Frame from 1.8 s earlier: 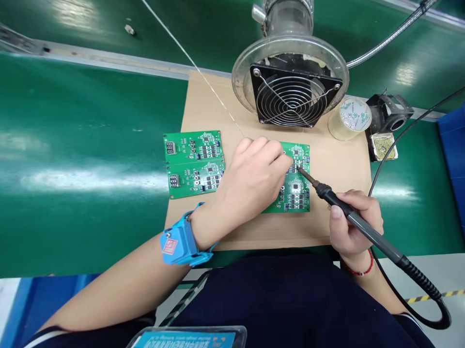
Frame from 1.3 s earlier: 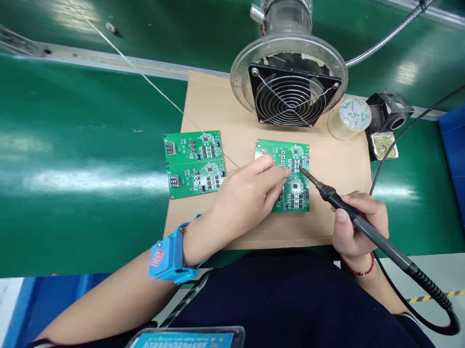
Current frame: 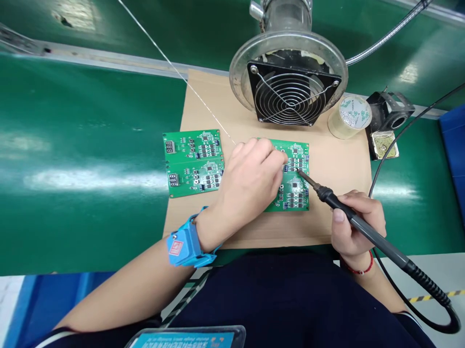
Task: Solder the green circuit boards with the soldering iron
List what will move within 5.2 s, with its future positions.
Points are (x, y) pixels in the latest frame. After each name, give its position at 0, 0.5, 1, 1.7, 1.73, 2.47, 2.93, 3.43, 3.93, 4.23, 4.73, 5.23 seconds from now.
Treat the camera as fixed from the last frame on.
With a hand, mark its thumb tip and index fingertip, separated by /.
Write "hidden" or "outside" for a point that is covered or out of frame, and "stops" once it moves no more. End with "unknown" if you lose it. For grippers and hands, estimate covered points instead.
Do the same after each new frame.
black and grey soldering iron: (365, 228) (365, 228) (363, 227) (332, 223) (332, 224) (317, 201) (317, 196) (359, 223) (369, 256) (365, 253) (367, 256) (369, 261)
thin silver solder wire: (187, 83) (180, 84) (186, 81) (150, 77) (149, 77) (123, 122) (129, 116) (171, 83) (187, 95) (189, 100) (188, 106) (191, 110)
left hand: (276, 160)/(280, 166) (273, 158)/(276, 164) (280, 162)/(281, 170) (294, 207)/(299, 217) (295, 208)/(300, 217) (260, 197)/(255, 182) (263, 196)/(257, 183) (236, 183)/(244, 188) (250, 184)/(259, 195) (255, 186)/(262, 195) (253, 189)/(263, 196) (258, 191)/(267, 200)
right hand: (334, 212)/(337, 200) (333, 212)/(336, 200) (333, 210)/(338, 198) (306, 214)/(309, 190) (306, 214)/(309, 192) (297, 209)/(312, 181) (304, 201)/(309, 175) (341, 219)/(353, 203) (345, 247)/(346, 231) (341, 243)/(342, 228) (345, 248)/(345, 231) (345, 248)/(344, 234)

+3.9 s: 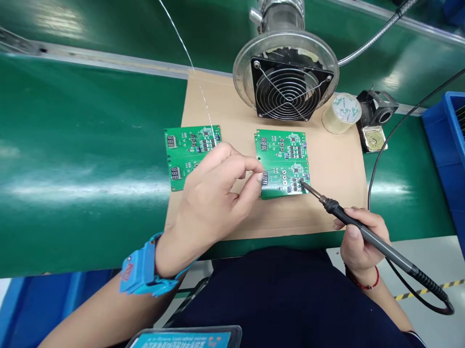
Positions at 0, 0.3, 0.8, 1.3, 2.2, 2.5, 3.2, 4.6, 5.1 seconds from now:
black and grey soldering iron: (365, 233) (362, 231) (363, 232) (366, 236) (368, 240) (368, 239) hidden hidden (374, 243)
thin silver solder wire: (198, 83) (200, 88) (198, 94) (201, 98) (209, 104) (212, 104) (178, 108) (203, 93) (214, 93)
left hand: (253, 170)/(262, 179) (258, 171)/(265, 179) (256, 174)/(266, 181) (261, 177)/(269, 185) (271, 187)/(278, 191) (279, 190)/(283, 194) (237, 157)/(245, 162) (271, 188)/(278, 187) (282, 186)/(283, 193)

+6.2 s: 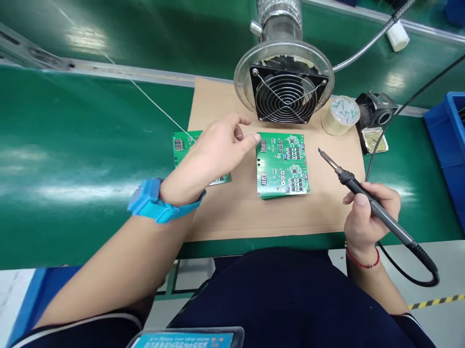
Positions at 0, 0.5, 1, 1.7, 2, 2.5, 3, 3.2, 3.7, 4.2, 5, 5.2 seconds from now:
black and grey soldering iron: (371, 203) (369, 198) (364, 197) (347, 197) (326, 192) (373, 154) (361, 149) (359, 149) (357, 148) (360, 149) (373, 150) (370, 177)
thin silver solder wire: (153, 102) (156, 84) (156, 70) (155, 45) (191, 54) (138, 74) (148, 58) (155, 62) (177, 78) (182, 82) (174, 82) (173, 86)
green circuit board: (282, 164) (280, 162) (242, 160) (197, 157) stops
right hand: (353, 197)/(359, 188) (353, 190)/(357, 184) (350, 191)/(354, 187) (327, 195)/(329, 173) (303, 192)/(307, 169) (352, 149)/(351, 134) (349, 146)/(349, 144) (347, 147)/(346, 144) (345, 146)/(344, 143) (347, 148)/(347, 144) (363, 149)/(362, 147) (364, 173)/(362, 170)

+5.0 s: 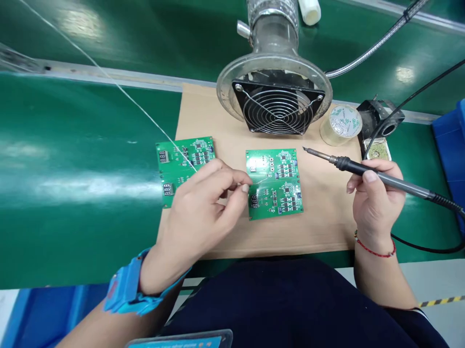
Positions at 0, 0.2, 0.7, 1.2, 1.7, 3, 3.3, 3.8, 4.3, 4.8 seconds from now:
black and grey soldering iron: (374, 174) (370, 202) (363, 206) (364, 207) (365, 209) (343, 218) (342, 217) (343, 219) stops
thin silver solder wire: (138, 105) (135, 112) (151, 125) (159, 123) (167, 123) (158, 96) (167, 100) (171, 102) (184, 103) (174, 105)
left hand: (239, 183)/(250, 189) (240, 191)/(251, 200) (250, 191)/(259, 197) (260, 193)/(268, 196) (270, 194)/(274, 196) (246, 159)/(254, 164) (252, 158)/(259, 160) (260, 160)/(265, 165) (267, 163)/(271, 169) (263, 161)/(271, 164)
right hand: (363, 172)/(363, 168) (363, 198)/(362, 193) (352, 202)/(350, 198) (353, 203)/(352, 200) (354, 204)/(352, 201) (315, 203)/(322, 197) (317, 202)/(323, 196) (320, 205)/(325, 198) stops

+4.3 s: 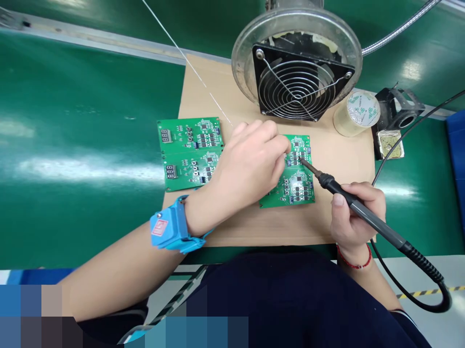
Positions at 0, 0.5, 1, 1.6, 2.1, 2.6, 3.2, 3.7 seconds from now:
black and grey soldering iron: (363, 212) (364, 210) (359, 207) (366, 216) (370, 216) (344, 212) (363, 198) (381, 252)
thin silver solder wire: (195, 72) (183, 72) (186, 70) (195, 70) (197, 70) (162, 74) (129, 103) (115, 85)
left hand: (280, 149)/(282, 156) (276, 146)/(282, 150) (275, 146)/(283, 152) (279, 152)/(283, 160) (285, 155)/(284, 161) (293, 196)/(299, 206) (263, 194)/(270, 199) (237, 186)/(251, 190)
right hand: (333, 197)/(340, 189) (336, 197)/(343, 188) (331, 192)/(338, 185) (338, 202)/(343, 196) (340, 201)/(344, 193) (317, 203)/(322, 181) (338, 190)/(348, 169) (353, 236)/(353, 219)

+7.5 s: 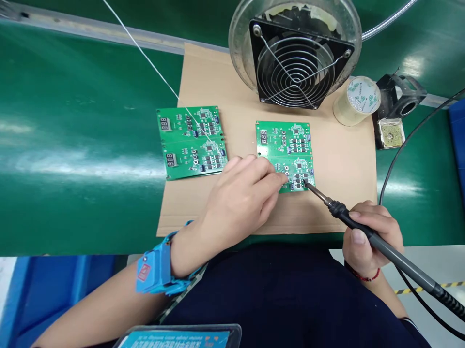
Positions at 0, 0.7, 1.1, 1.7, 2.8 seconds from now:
black and grey soldering iron: (376, 240) (373, 238) (382, 238) (400, 227) (396, 136)
thin silver solder wire: (171, 88) (180, 88) (138, 76) (114, 43) outside
green circuit board: (285, 157) (285, 157) (285, 157) (280, 156) (191, 143)
left hand: (277, 182)/(281, 182) (282, 180)/(285, 182) (253, 134)/(262, 138) (256, 120)/(251, 127) (234, 119)/(239, 122)
right hand: (353, 229)/(347, 218) (348, 226)/(345, 217) (356, 226)/(355, 213) (382, 219)/(380, 209) (385, 129)/(376, 129)

